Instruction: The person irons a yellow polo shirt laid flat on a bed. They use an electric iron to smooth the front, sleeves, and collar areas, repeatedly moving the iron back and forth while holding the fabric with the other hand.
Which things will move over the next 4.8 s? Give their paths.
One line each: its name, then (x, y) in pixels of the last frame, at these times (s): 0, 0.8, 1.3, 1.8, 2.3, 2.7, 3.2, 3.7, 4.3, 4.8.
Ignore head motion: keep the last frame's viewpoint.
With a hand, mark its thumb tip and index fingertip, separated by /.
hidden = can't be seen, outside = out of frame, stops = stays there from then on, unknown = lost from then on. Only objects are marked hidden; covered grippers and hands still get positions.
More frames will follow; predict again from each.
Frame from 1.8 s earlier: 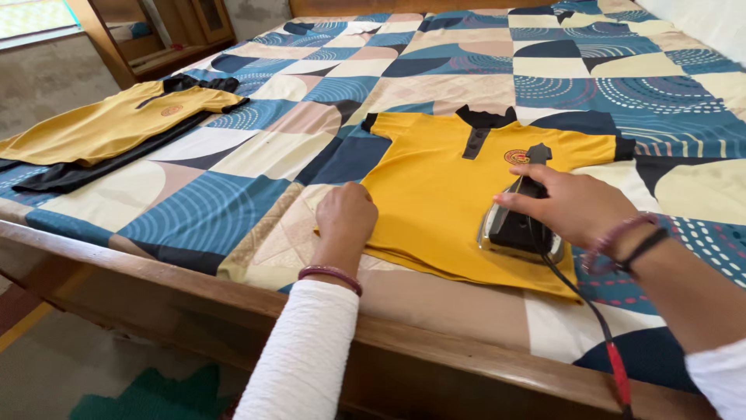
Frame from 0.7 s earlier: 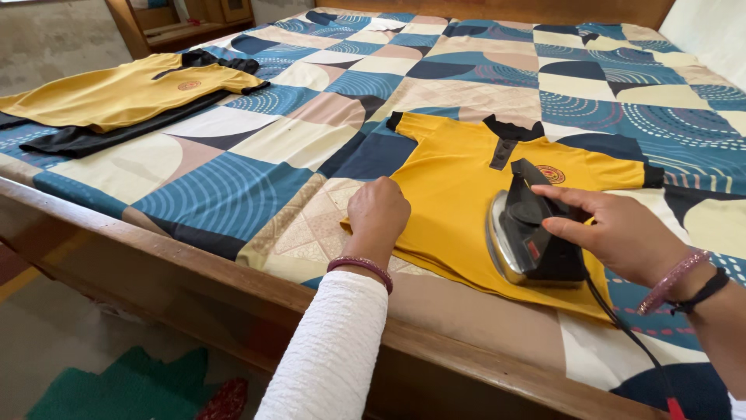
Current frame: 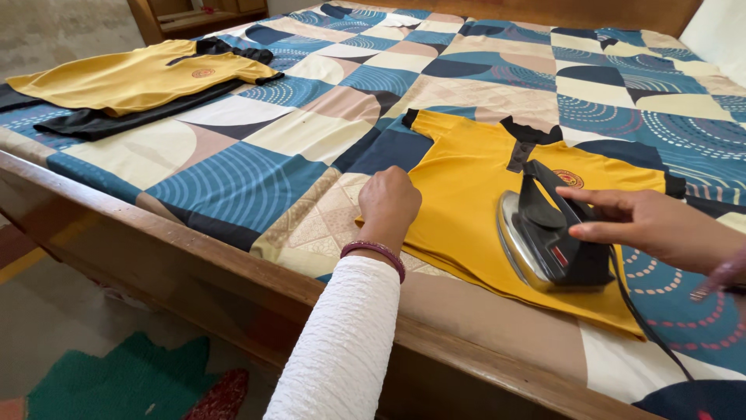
black and silver electric iron: (550, 233) (552, 242) (522, 206) (538, 222) (573, 236) (562, 230) (589, 247) (525, 228) (569, 241) (544, 235)
left hand: (403, 188)/(402, 189) (402, 186)/(402, 186) (401, 184)/(403, 187) (399, 180)/(400, 181) (387, 168)/(389, 160) (392, 168)/(394, 166) (388, 169)/(393, 170) (390, 168)/(395, 169) (387, 183)/(383, 183) (380, 214)/(359, 205)
right hand: (573, 233)/(564, 197) (587, 242)/(565, 200) (548, 205)/(545, 175) (586, 224)/(574, 193) (630, 222)/(602, 194) (621, 224)/(599, 195) (651, 234)/(630, 204) (569, 218)/(558, 184) (621, 227)/(600, 196) (592, 224)/(574, 193)

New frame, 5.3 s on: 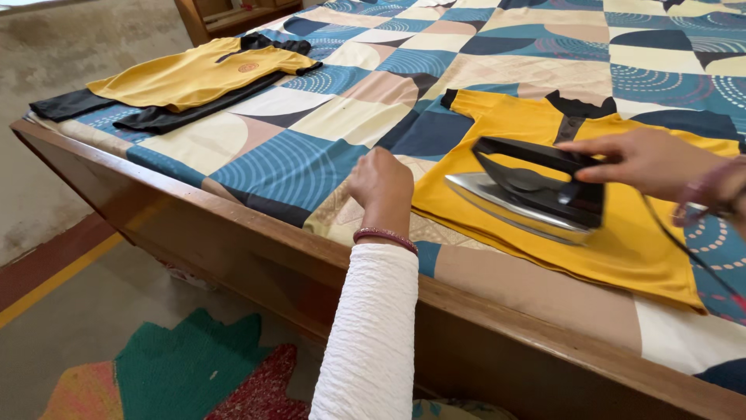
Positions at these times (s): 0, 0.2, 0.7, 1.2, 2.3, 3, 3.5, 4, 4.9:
black and silver electric iron: (532, 191) (490, 176) (540, 199) (476, 181) (505, 189) (507, 170) (573, 194) (560, 193) (588, 211)
left hand: (391, 167)/(387, 168) (382, 151)/(372, 147) (395, 143)/(384, 132) (389, 130)/(380, 128) (373, 120)/(331, 113) (403, 164)/(391, 156) (424, 182)/(407, 174) (421, 184)/(410, 170) (425, 186)/(414, 175)
right hand: (578, 181)/(561, 150) (526, 163)/(513, 135) (593, 181)/(569, 151) (513, 168)/(497, 140) (553, 174)/(534, 145) (545, 157)/(530, 129) (626, 184)/(609, 154) (611, 177)/(591, 150) (639, 197)/(616, 167)

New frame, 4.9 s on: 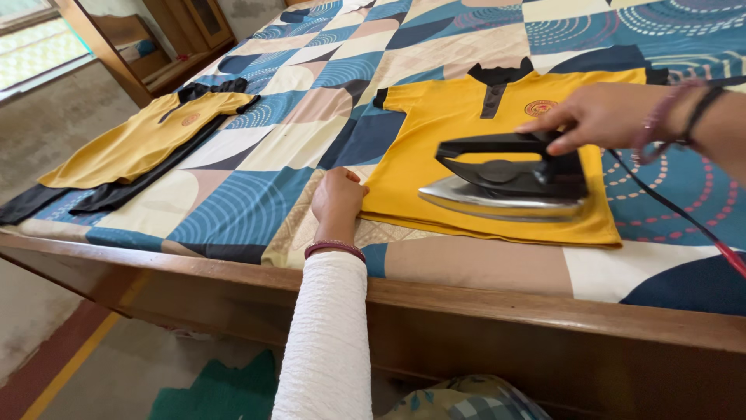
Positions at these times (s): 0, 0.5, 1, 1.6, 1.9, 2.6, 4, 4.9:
black and silver electric iron: (512, 178) (541, 191) (561, 210) (617, 154) (565, 153) (581, 167) (521, 180) (521, 180)
left hand: (366, 192)/(355, 184) (366, 193)/(355, 185) (367, 190)/(358, 184) (364, 191)/(357, 186) (366, 190)/(359, 185) (363, 189)/(358, 187) (359, 189)/(359, 190) (505, 126)/(469, 120)
right hand: (549, 155)/(526, 132) (587, 160)/(560, 137) (621, 178)/(581, 152) (678, 124)/(643, 92) (601, 131)/(587, 102) (631, 142)/(602, 117) (570, 157)/(573, 143) (626, 257)/(614, 249)

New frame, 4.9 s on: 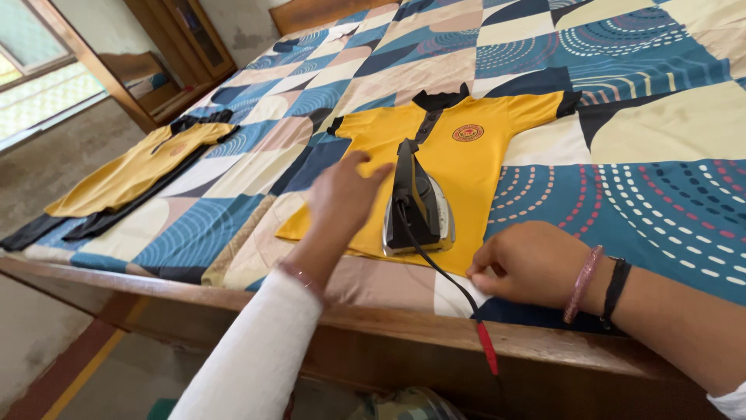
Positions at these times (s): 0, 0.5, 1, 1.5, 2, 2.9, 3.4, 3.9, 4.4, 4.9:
black and silver electric iron: (415, 205) (428, 201) (467, 165) (451, 183) (447, 187) (418, 186) (422, 159) (387, 188) (396, 162) (358, 190)
left hand: (387, 167)/(365, 161) (438, 180)/(431, 151) (470, 140)/(470, 123) (456, 164)/(457, 137) (454, 168)/(451, 146) (417, 172)/(418, 141) (423, 139)/(419, 125) (386, 172)/(387, 144) (399, 144)/(390, 130) (360, 175)/(357, 148)
right hand: (476, 282)/(476, 274) (479, 259)/(476, 248) (485, 229)/(491, 232) (505, 228)/(510, 222) (501, 208)/(501, 201) (487, 234)/(479, 225) (490, 233)/(482, 227) (490, 236)/(482, 230) (490, 233)/(483, 228) (487, 244)/(480, 238)

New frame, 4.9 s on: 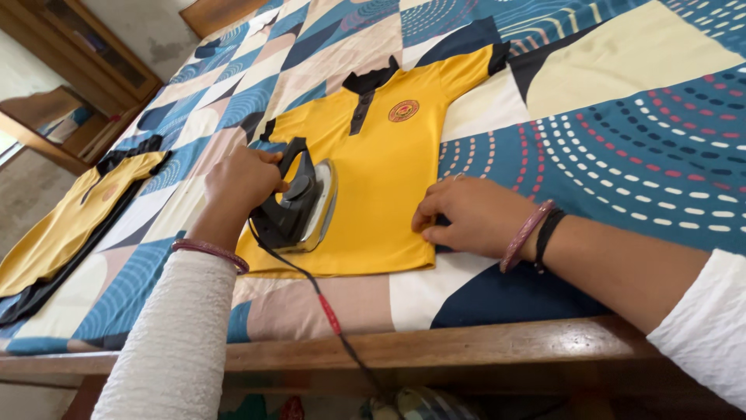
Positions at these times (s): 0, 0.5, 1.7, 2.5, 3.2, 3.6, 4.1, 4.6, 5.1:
black and silver electric iron: (294, 201) (306, 163) (266, 205) (255, 199) (227, 241) (250, 225) (272, 232) (294, 229) (319, 201)
left hand: (289, 186)/(279, 156) (302, 149)/(293, 127) (254, 194)/(245, 163) (245, 191)/(234, 161) (214, 231)/(204, 199) (238, 217)/(234, 182) (253, 232)/(253, 189) (270, 230)/(278, 187) (294, 199)/(304, 153)
right hand: (429, 237)/(421, 230) (413, 244)/(410, 225) (426, 229)/(418, 219) (418, 232)/(415, 223) (421, 274)/(419, 257) (417, 256)/(420, 251) (421, 255)/(417, 250) (423, 255)/(420, 253) (429, 211)/(468, 237)

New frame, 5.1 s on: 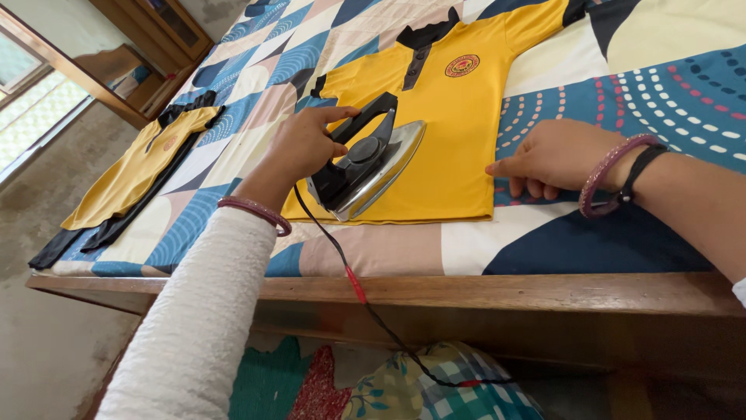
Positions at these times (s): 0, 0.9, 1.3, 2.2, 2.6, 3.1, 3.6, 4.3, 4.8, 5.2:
black and silver electric iron: (367, 160) (396, 162) (424, 159) (371, 145) (374, 134) (361, 169) (372, 128) (388, 160) stops
left hand: (343, 156)/(354, 110) (366, 156)/(385, 112) (395, 153)/(418, 108) (344, 137)/(352, 96) (365, 123)/(359, 92) (351, 155)/(344, 128) (368, 109)/(355, 96) (322, 116)/(324, 130) (346, 106)/(344, 114) (322, 92)/(309, 79)
right hand: (484, 170)/(525, 199) (520, 121)/(538, 126) (519, 107)/(538, 111) (532, 98)/(550, 98) (524, 121)/(535, 118) (509, 146)/(514, 139) (490, 184)/(483, 162) (488, 174)/(480, 163) (536, 192)/(530, 186) (527, 179)/(518, 172)

